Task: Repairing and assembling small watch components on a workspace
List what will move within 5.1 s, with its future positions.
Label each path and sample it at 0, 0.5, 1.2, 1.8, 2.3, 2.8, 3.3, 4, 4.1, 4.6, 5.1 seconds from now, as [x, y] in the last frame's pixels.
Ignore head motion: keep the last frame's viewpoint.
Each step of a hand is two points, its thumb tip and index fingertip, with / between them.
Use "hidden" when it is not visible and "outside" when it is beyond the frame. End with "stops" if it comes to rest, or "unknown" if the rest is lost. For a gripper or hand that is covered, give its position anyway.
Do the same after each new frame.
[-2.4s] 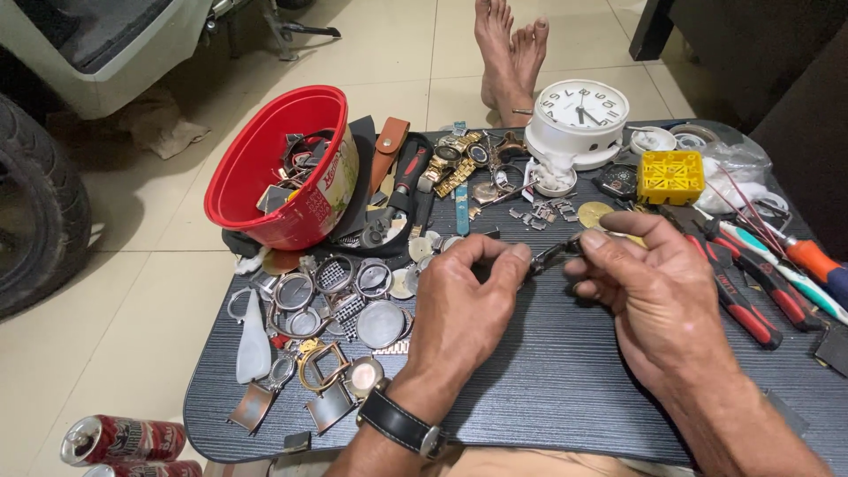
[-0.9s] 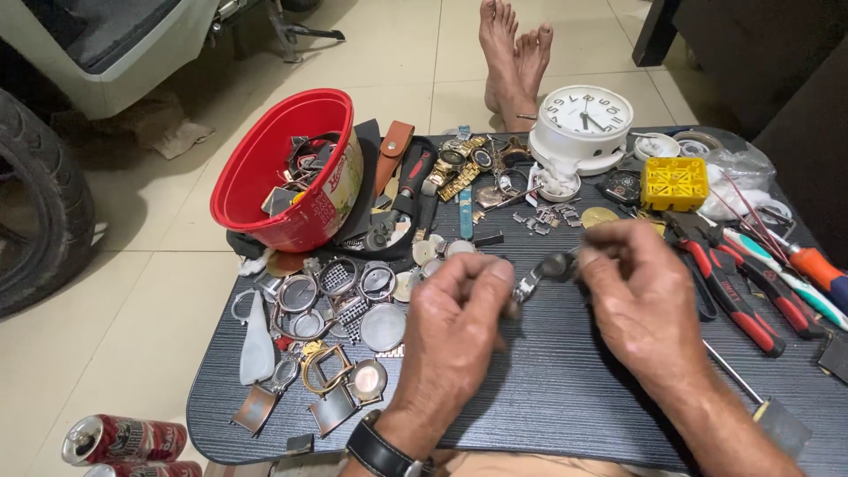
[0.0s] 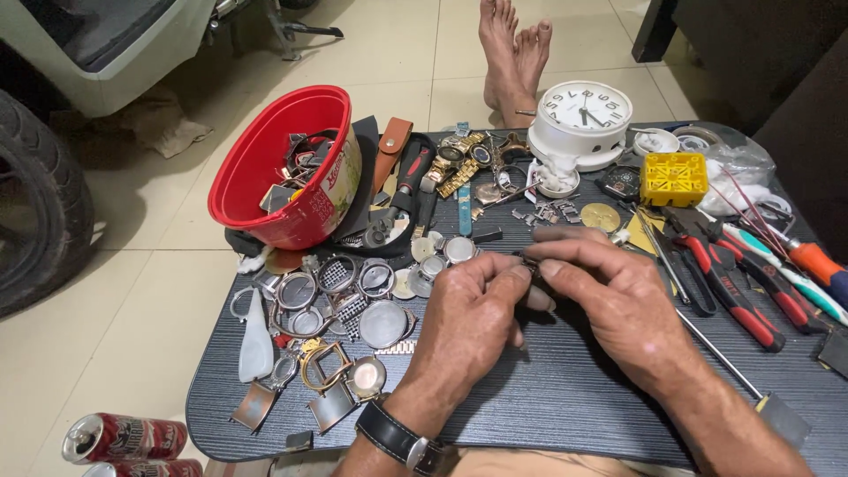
dark metal-band wristwatch: [530, 268] [533, 272] [533, 262] [534, 277] hidden hidden hidden [539, 286] [540, 285] [539, 280] [538, 275]
round white-faced watch case: [460, 249] [460, 249] [460, 249] [460, 249] [463, 255] [420, 211] [405, 259] stops
short black strap piece: [488, 236] [488, 236] [488, 236] [488, 236] hidden hidden hidden [463, 183] [464, 192] [472, 242] [472, 242]
left hand: [522, 276]/[538, 292] [521, 276]/[537, 288] [529, 278]/[541, 298] [528, 303]/[526, 312] [536, 311]/[525, 324] stops
right hand: [550, 273]/[529, 262] [556, 282]/[531, 256] [550, 267]/[540, 257] [528, 247]/[529, 232] [473, 279]/[472, 245] [434, 211]/[435, 201] [476, 258]/[485, 234] [477, 171]/[474, 158] [468, 206]/[458, 181] [522, 225]/[493, 206] [543, 236]/[535, 225]

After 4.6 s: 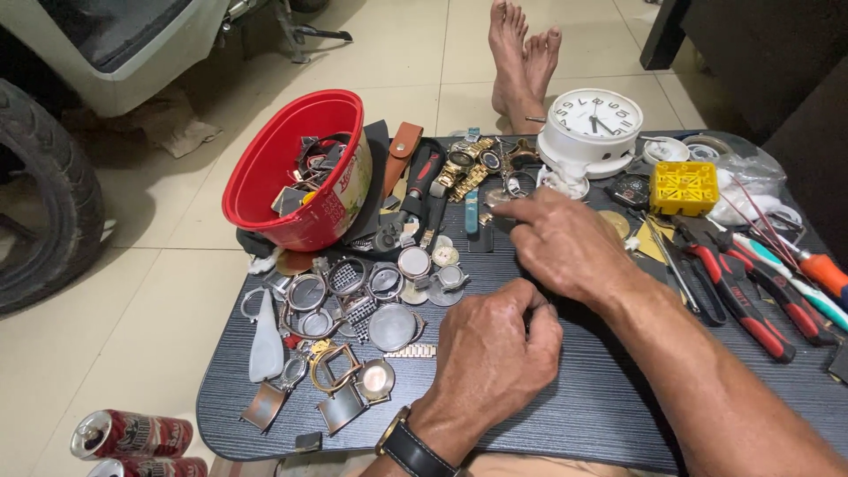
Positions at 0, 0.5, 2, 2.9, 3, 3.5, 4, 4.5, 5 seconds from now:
dark metal-band wristwatch: [546, 284] [545, 279] [515, 260] [503, 259] stops
small steel hammer: [704, 338] [704, 338] [704, 338] [617, 250] [620, 249] [709, 328] stops
left hand: [545, 314]/[534, 329] [542, 311]/[535, 323] [513, 282]/[519, 290] [504, 277]/[513, 287] [506, 275]/[514, 291] [508, 281]/[516, 289] stops
right hand: [529, 230]/[500, 211] [551, 241]/[542, 230] [606, 298]/[614, 279] [639, 242]/[655, 247] [654, 244]/[663, 241] [574, 248]/[581, 232] [547, 260]/[560, 226] [555, 265]/[565, 236] [539, 254]/[551, 231]

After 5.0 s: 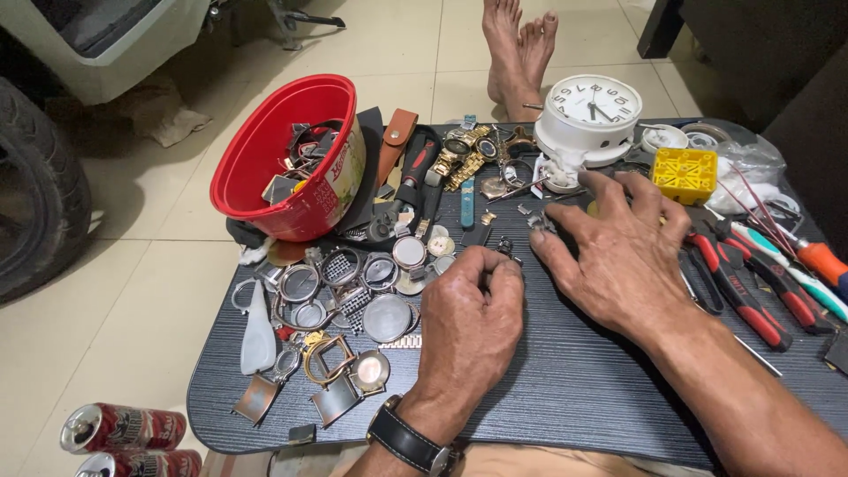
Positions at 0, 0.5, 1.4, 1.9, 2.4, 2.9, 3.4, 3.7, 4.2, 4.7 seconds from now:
right hand: [537, 242]/[549, 219] [551, 282]/[556, 254] [549, 278]/[585, 241] [539, 275]/[540, 245] [553, 276]/[575, 247] [545, 276]/[556, 246] [585, 243]/[585, 238] [569, 257]/[562, 251] [552, 239]/[559, 239] [590, 215]/[594, 219]

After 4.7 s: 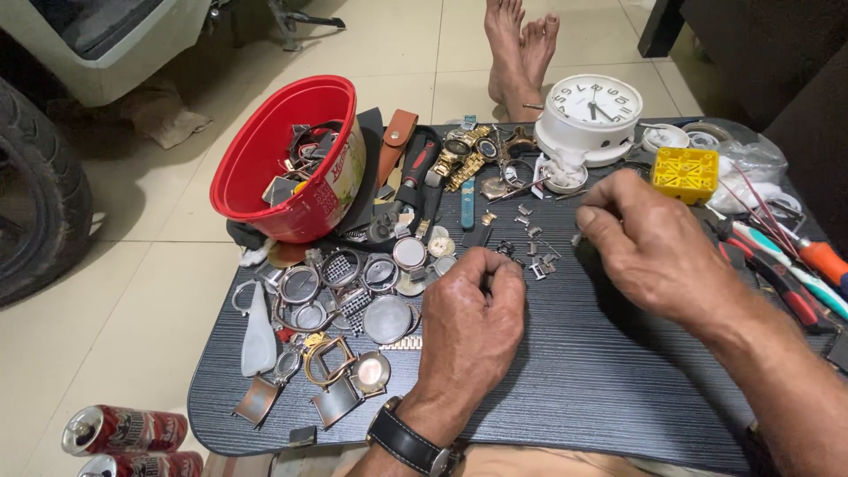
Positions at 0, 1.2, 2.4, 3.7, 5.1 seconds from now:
dark metal-band wristwatch: [506, 249] [520, 269] stops
left hand: [512, 274]/[517, 284] [509, 266]/[522, 285] [507, 266]/[519, 279] [510, 268]/[521, 279] [510, 256]/[518, 255]
right hand: [589, 217]/[594, 221] [551, 273]/[560, 242] [538, 280]/[533, 255] [540, 279]/[520, 255] [543, 265]/[554, 238]

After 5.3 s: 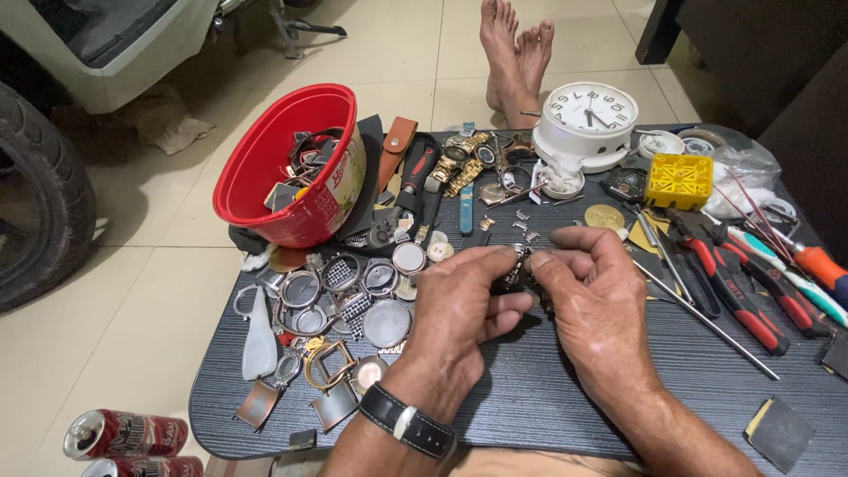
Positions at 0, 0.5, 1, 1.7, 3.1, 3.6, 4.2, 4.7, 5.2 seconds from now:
left hand: [507, 254]/[513, 252] [512, 257]/[519, 259] [511, 263]/[523, 262] [507, 265]/[521, 273] [507, 264]/[516, 279] stops
right hand: [544, 266]/[552, 239] [537, 270]/[523, 239] [538, 273]/[519, 247] [540, 273]/[522, 252] [544, 276]/[548, 246] [541, 279]/[553, 256] [538, 280]/[550, 262] stops

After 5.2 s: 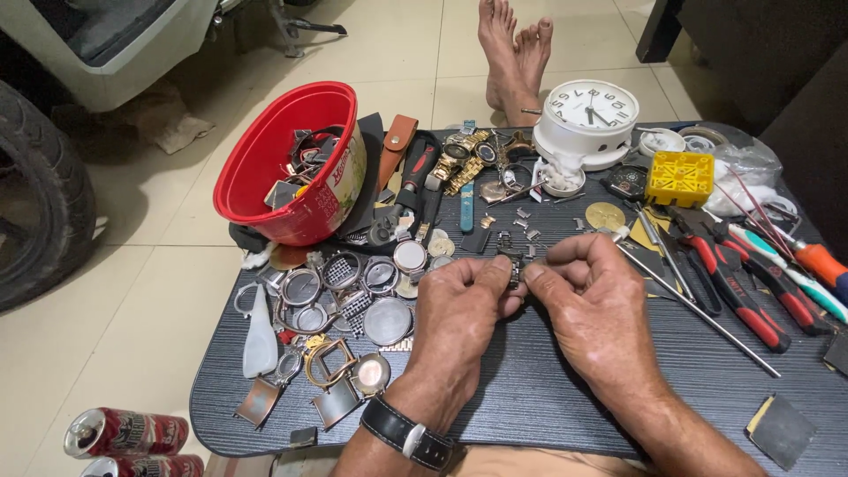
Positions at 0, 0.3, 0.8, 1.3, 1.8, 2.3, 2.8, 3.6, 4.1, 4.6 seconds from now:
right hand: [536, 277]/[547, 265] [535, 276]/[547, 267] [532, 285]/[537, 267] [555, 270]/[537, 258] [541, 275]/[540, 260] [522, 288]/[516, 281] [531, 283]/[525, 282] stops

